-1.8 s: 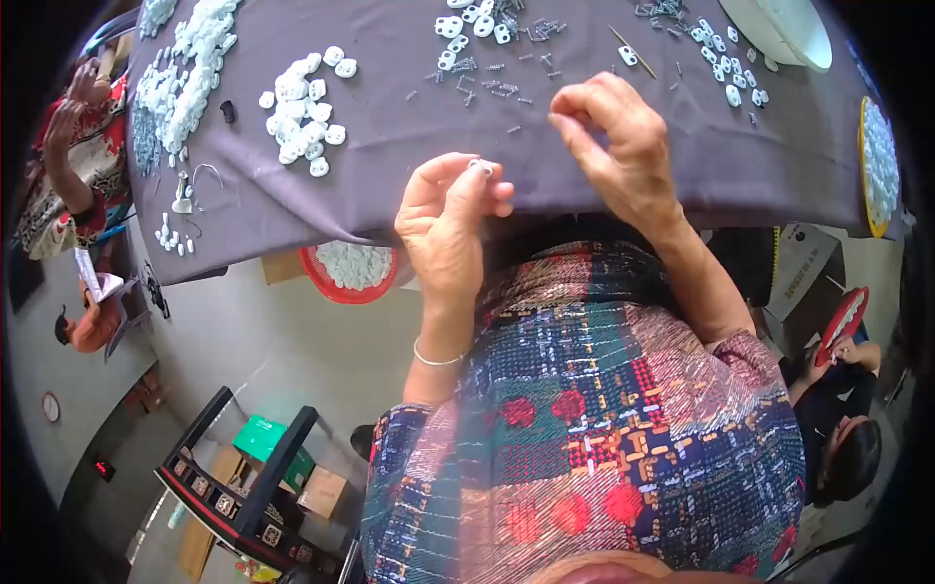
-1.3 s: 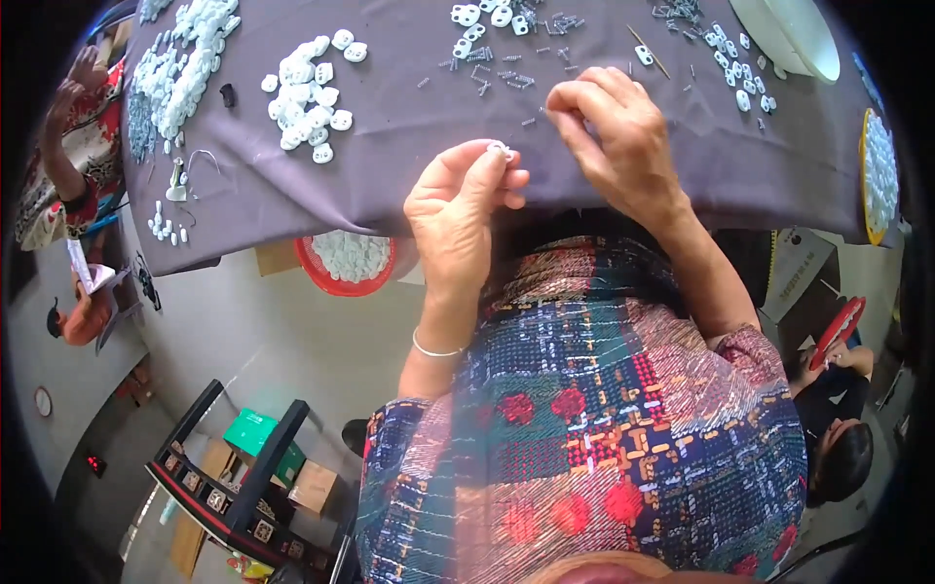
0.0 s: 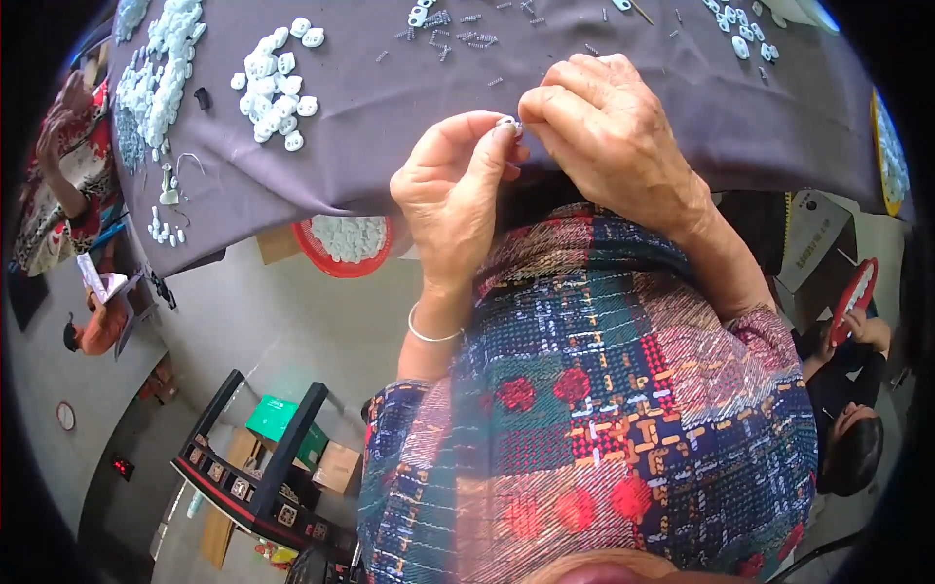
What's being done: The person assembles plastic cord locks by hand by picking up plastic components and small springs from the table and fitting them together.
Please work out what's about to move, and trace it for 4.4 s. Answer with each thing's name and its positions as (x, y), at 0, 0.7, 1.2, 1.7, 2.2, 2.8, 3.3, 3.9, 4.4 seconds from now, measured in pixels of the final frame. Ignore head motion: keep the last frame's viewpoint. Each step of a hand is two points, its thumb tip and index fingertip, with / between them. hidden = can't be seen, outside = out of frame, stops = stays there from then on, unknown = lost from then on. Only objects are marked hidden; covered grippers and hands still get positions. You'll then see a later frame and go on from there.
small white cord lock plunger: (510, 126) (505, 110) (490, 102) (531, 118) (552, 111) (565, 118) (552, 106) (597, 76) (597, 76)
small metal spring: (520, 123) (515, 103) hidden hidden hidden hidden hidden (497, 82) (516, 65)
left hand: (502, 128)/(499, 115) (489, 109)/(491, 102) (464, 102)/(466, 96) (511, 121)/(518, 110) (532, 122)/(536, 116) (552, 124)/(540, 117) (534, 111)/(538, 110) (495, 102)/(480, 91) (506, 73)/(497, 67)
right hand: (546, 122)/(542, 112) (537, 100)/(537, 88) (544, 67)/(522, 42) (549, 121)/(549, 109) (560, 119)/(556, 112) (584, 113)/(567, 103) (561, 108)/(549, 98) (598, 79)/(588, 71) (600, 77)/(594, 70)

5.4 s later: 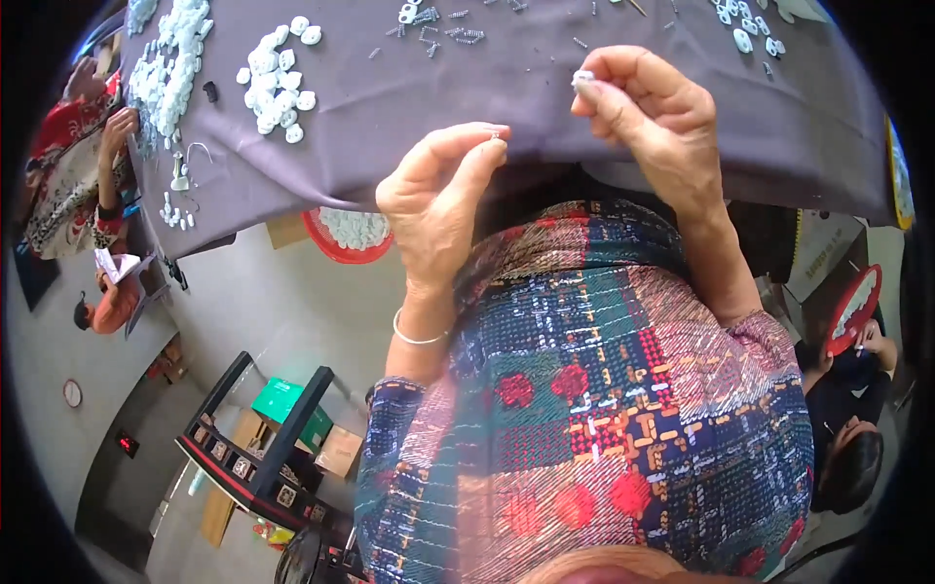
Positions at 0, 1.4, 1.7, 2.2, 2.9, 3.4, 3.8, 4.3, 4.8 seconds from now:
small white cord lock plunger: (583, 80) (538, 162) (531, 165) (529, 150) (529, 136) (567, 97) (576, 92) (555, 122) (532, 128)
small metal spring: (497, 134) (529, 165) (523, 164) (519, 157) (514, 147) (541, 145) (537, 142) (514, 126) (522, 134)
left hand: (492, 146)/(488, 129) (525, 175)/(519, 168) (519, 175)/(514, 170) unknown
right hand: (585, 85)/(574, 69) (550, 161)/(545, 158) (540, 164)/(536, 163) (539, 151)/(527, 146) (540, 131)/(531, 137) (574, 96)/(563, 97) (591, 88)/(576, 88) (565, 121)/(556, 119) (544, 130)/(536, 124)

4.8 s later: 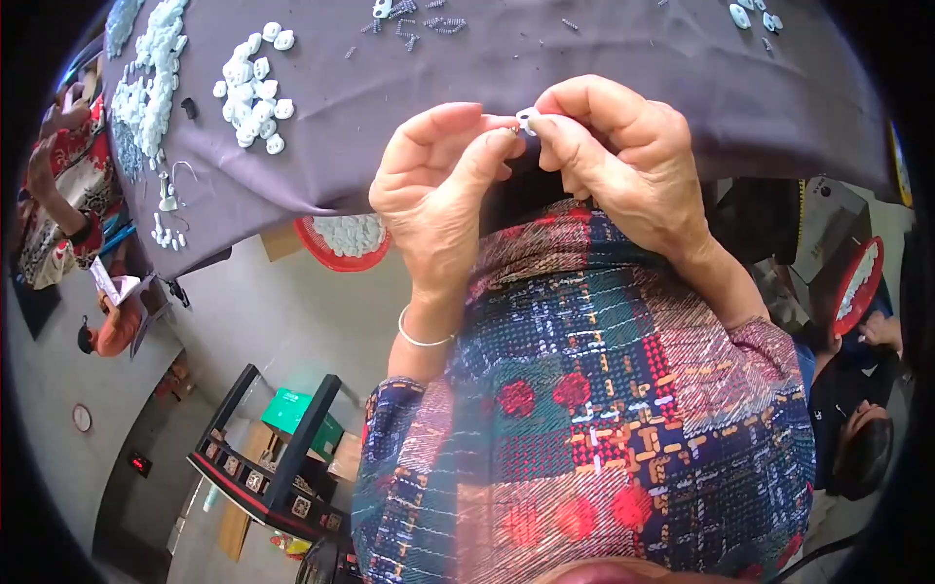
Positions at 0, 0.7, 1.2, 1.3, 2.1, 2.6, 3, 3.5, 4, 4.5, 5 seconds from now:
small white cord lock plunger: (527, 121) (525, 120) (524, 119) (523, 120) (523, 120) (523, 115) (520, 121) (511, 113) (511, 97) (512, 93) (511, 85)
small metal spring: (517, 128) (512, 125) (512, 124) (512, 124) (515, 124) (514, 121) (507, 116) (499, 110) (491, 105) (500, 101) (502, 91)

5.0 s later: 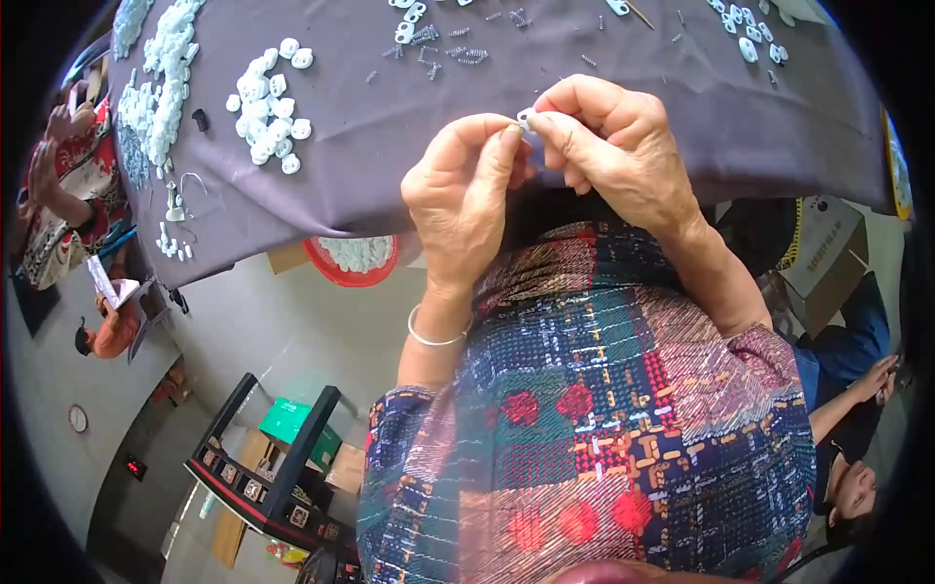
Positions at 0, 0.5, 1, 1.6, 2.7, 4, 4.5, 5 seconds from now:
small white cord lock plunger: (527, 120) (524, 120) (524, 111) (527, 109) (522, 106) (537, 76) stops
small metal spring: (520, 127) (519, 123) (517, 118) (515, 119) (513, 116) (520, 84) (528, 92) (523, 91)
left hand: (513, 133)/(514, 125) (512, 127)/(514, 124) (507, 123)/(511, 117) (509, 126)/(508, 111) (512, 134)/(509, 115) (403, 68)/(392, 62) (427, 41)/(416, 35) (452, 4)/outside
right hand: (536, 118)/(530, 120) (536, 118)/(527, 120) (538, 109)/(524, 111) (539, 106)/(530, 115) (531, 106)/(523, 113) (547, 74)/(541, 85) stops

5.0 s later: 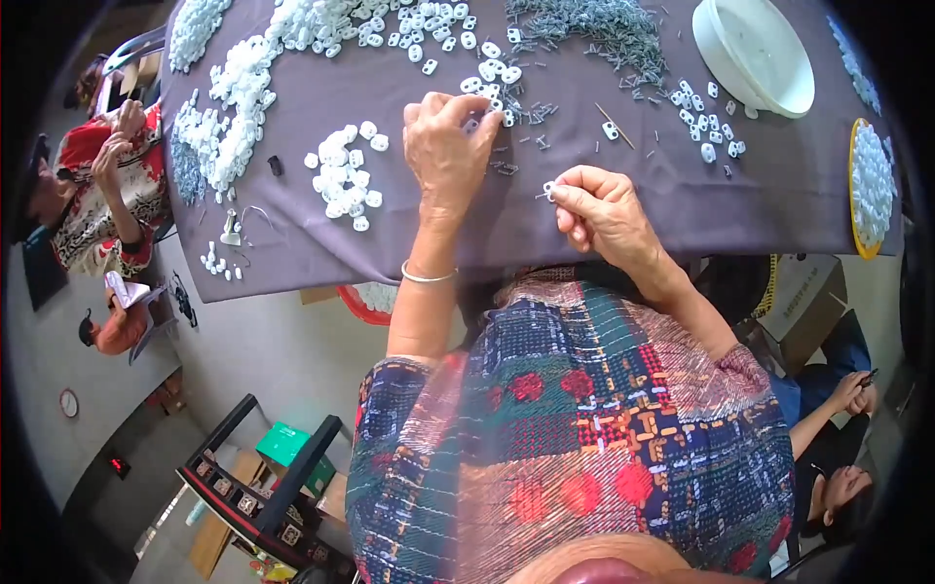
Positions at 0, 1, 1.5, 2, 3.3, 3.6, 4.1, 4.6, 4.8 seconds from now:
small white cord lock plunger: (551, 190) (546, 198) (549, 208) (542, 200) (532, 211) (531, 213) (529, 212) (526, 209) (523, 204)
small metal spring: (539, 196) (534, 205) (538, 215) (533, 207) hidden hidden hidden hidden hidden
white two-hole cord lock housing: (494, 107) (516, 216) (518, 225) (521, 214) (526, 221) (526, 222) (526, 220) (523, 215) (520, 207)
left hand: (494, 116)/(481, 109) (501, 213)/(500, 198) (509, 224)/(508, 204) (510, 218)/(511, 196) (511, 218)/(512, 204) (514, 220)/(514, 207) (514, 220)/(514, 207) (514, 214)/(513, 206) (506, 210)/(505, 202)
right hand: (556, 187)/(553, 195) (553, 196)/(547, 202) (555, 207)/(550, 210) (546, 200)/(543, 202) (537, 211)/(537, 217) (536, 212)/(537, 220) (535, 214)/(535, 223) (530, 210)/(531, 216) (525, 215)/(527, 203)

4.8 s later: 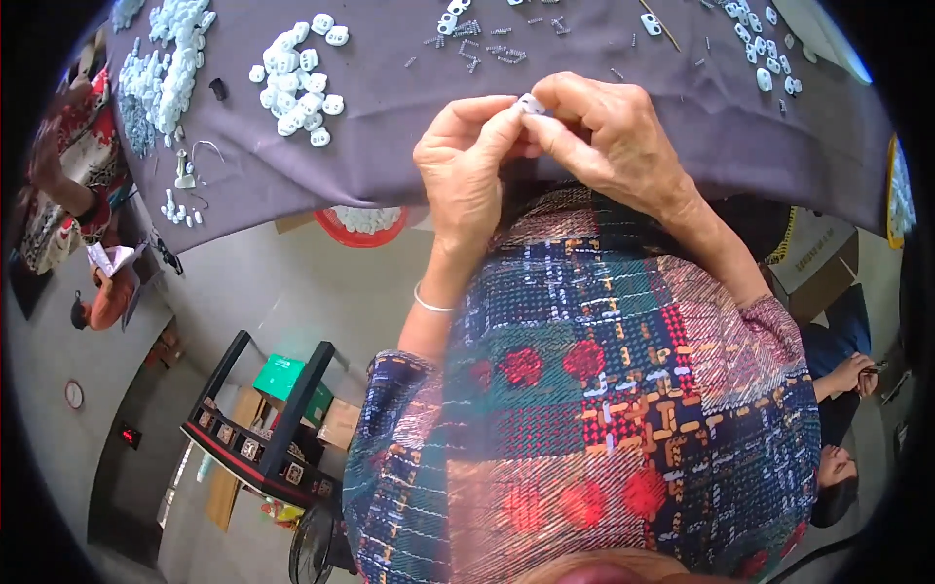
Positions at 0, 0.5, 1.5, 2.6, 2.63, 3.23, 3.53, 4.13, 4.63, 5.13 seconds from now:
white two-hole cord lock housing: (530, 105) (533, 110) (532, 112) (537, 110) (537, 112) (539, 120) (538, 119) (533, 127) (412, 91) hidden
left hand: (509, 109)/(508, 100) (507, 109)/(515, 98) (512, 112)/(514, 104) (514, 112)/(530, 109) (514, 113)/(530, 111) (518, 118)/(532, 118) (518, 117)/(531, 117) (517, 122)/(527, 122) (407, 94)/(406, 93) (421, 27)/(405, 17)
right hand: (536, 116)/(538, 102) (544, 130)/(545, 90) (547, 107)/(540, 95) (543, 121)/(547, 98) (544, 122)/(548, 99) (547, 129)/(550, 112) (547, 129)/(548, 112) (544, 138)/(546, 129) (566, 80)/(557, 58) (474, 3)/outside

